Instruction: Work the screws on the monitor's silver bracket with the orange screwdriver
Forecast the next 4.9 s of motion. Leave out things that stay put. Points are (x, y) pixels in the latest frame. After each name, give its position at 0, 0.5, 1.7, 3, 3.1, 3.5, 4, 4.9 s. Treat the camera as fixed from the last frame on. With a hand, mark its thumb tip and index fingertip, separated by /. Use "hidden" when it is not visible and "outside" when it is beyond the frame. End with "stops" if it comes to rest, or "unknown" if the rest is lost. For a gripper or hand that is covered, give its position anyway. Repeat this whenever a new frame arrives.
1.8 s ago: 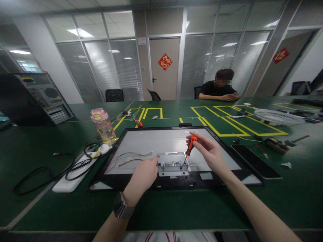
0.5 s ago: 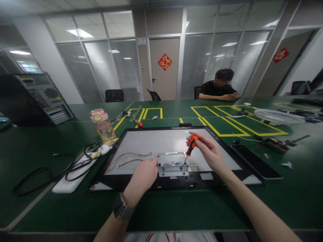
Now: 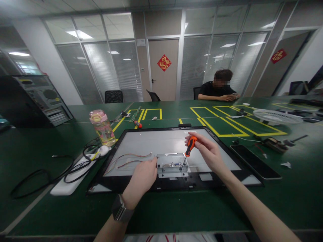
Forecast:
right hand: (195, 142)/(189, 134) (196, 141)/(190, 136) (192, 144)/(189, 137) (193, 146)/(190, 141) (193, 145)/(190, 140) (193, 146)/(191, 143) (195, 144)/(189, 140) (194, 143)/(189, 137)

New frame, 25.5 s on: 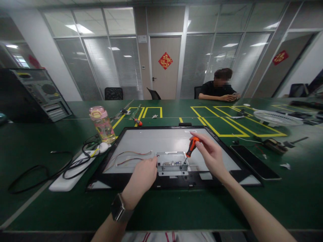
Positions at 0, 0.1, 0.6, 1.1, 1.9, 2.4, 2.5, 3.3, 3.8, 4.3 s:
right hand: (196, 142)/(190, 135) (193, 144)/(191, 138) (193, 144)/(192, 138) (195, 142)/(191, 137) (195, 143)/(192, 142) (195, 143)/(191, 141) (194, 143)/(191, 141) (197, 142)/(190, 136) stops

